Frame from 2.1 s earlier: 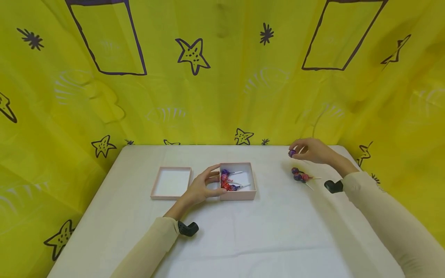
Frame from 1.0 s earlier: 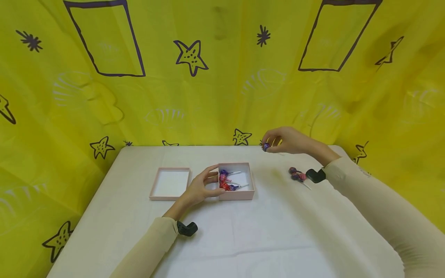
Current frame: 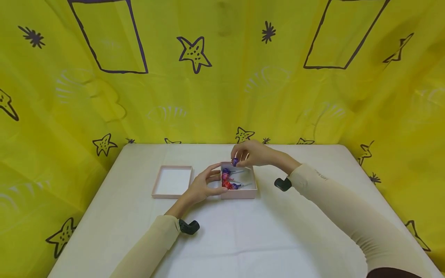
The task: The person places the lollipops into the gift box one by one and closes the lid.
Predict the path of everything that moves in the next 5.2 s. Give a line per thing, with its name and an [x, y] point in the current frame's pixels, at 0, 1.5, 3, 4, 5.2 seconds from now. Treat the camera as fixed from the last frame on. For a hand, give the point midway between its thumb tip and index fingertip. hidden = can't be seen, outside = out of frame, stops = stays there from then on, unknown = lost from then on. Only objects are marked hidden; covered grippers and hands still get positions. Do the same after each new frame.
purple lollipop: [235, 161] [231, 179] stops
right hand: [238, 164] [233, 182] [242, 168] [273, 162] [309, 178]

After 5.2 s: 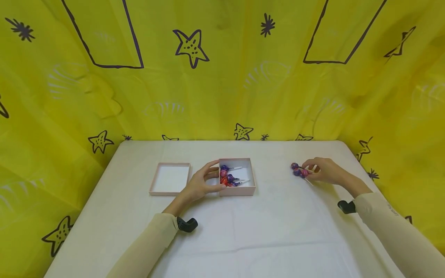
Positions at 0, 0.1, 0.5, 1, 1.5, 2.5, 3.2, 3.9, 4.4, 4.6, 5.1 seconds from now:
pink lollipop: [305, 173] [304, 173] [304, 173] [304, 173] [304, 173] [298, 155] [265, 143] [244, 147] [233, 157] [232, 161] [230, 168]
right hand: [308, 175] [308, 175] [307, 176] [308, 176] [308, 176] [301, 158] [268, 145] [246, 149] [236, 159] [234, 164] [233, 171]

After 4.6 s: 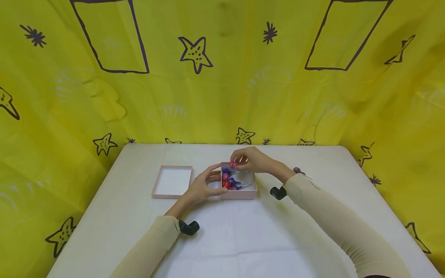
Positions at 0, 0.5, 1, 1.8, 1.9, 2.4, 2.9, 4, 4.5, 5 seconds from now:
pink lollipop: [234, 164] [232, 172] [232, 174] stops
right hand: [236, 167] [235, 175] [234, 175] [232, 177] [232, 177] [234, 176] [238, 169] [278, 160] [293, 165] [300, 171]

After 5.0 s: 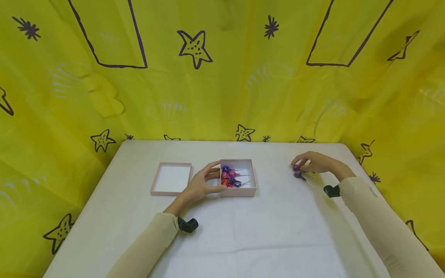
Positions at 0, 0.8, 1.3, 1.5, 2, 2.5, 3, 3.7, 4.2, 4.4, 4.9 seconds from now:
dark purple and pink lollipop: [296, 168] [296, 168] [296, 168] [296, 168] [294, 162] [287, 154] [278, 146] [260, 148] [244, 155] [240, 159] [234, 169]
right hand: [300, 169] [298, 169] [298, 168] [298, 169] [295, 163] [289, 156] [280, 149] [263, 151] [247, 158] [242, 161] [237, 171]

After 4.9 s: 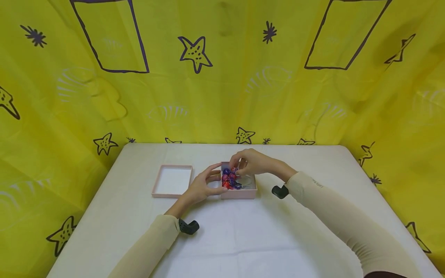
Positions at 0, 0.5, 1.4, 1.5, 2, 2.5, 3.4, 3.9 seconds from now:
dark purple and pink lollipop: [234, 171] [232, 177] [231, 181] stops
right hand: [237, 173] [234, 180] [234, 185] [234, 185] [234, 184] [240, 173] [262, 166] [279, 164]

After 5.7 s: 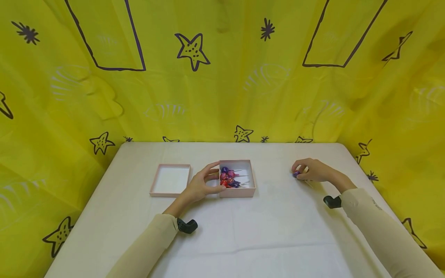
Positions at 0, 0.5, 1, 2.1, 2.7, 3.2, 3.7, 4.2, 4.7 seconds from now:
purple lollipop: [296, 174] [296, 174] [295, 172] [279, 156] [259, 153] [245, 155] [233, 162] [230, 169] [229, 173]
right hand: [298, 176] [298, 176] [298, 174] [281, 159] [263, 156] [248, 158] [237, 165] [233, 172] [232, 175]

